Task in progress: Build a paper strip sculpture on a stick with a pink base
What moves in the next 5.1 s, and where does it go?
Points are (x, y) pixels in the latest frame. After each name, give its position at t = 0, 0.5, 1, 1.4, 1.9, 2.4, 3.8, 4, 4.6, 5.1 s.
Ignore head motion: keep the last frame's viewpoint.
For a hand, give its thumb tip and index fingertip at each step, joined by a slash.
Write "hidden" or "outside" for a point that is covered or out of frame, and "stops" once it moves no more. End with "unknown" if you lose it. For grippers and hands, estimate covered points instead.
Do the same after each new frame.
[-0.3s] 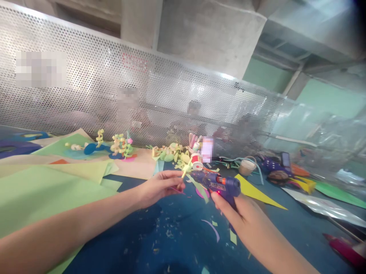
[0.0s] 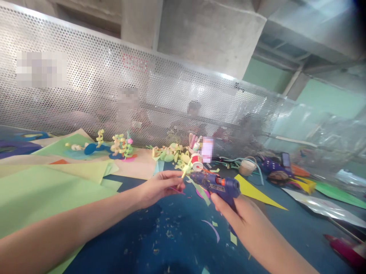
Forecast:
dark blue hot glue gun: (220, 186) (236, 199) (257, 214) (278, 230) stops
stick with light green paper strip sculpture: (187, 169) (186, 167) (191, 167) (195, 172) (196, 175) (191, 173) (177, 162) (179, 167) (189, 187) (189, 168)
left hand: (181, 181)/(185, 177) (180, 178)/(183, 175) (186, 180)/(189, 177) (188, 184)/(193, 177) (189, 187)/(194, 178) (189, 185)/(188, 180) (172, 169)/(173, 169) (171, 173)/(174, 172) (179, 187)/(181, 180) (184, 180)/(177, 166)

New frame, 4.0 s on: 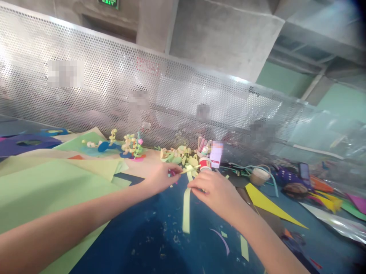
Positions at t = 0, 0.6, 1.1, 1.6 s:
stick with light green paper strip sculpture: (189, 170) (200, 192) (200, 173) (193, 163)
left hand: (181, 176)/(184, 175) (189, 192)/(192, 184) (196, 185)/(188, 170) (191, 177)/(190, 175)
right hand: (193, 188)/(189, 191) (199, 190)/(193, 186) (199, 174)/(199, 177) (192, 177)/(190, 175)

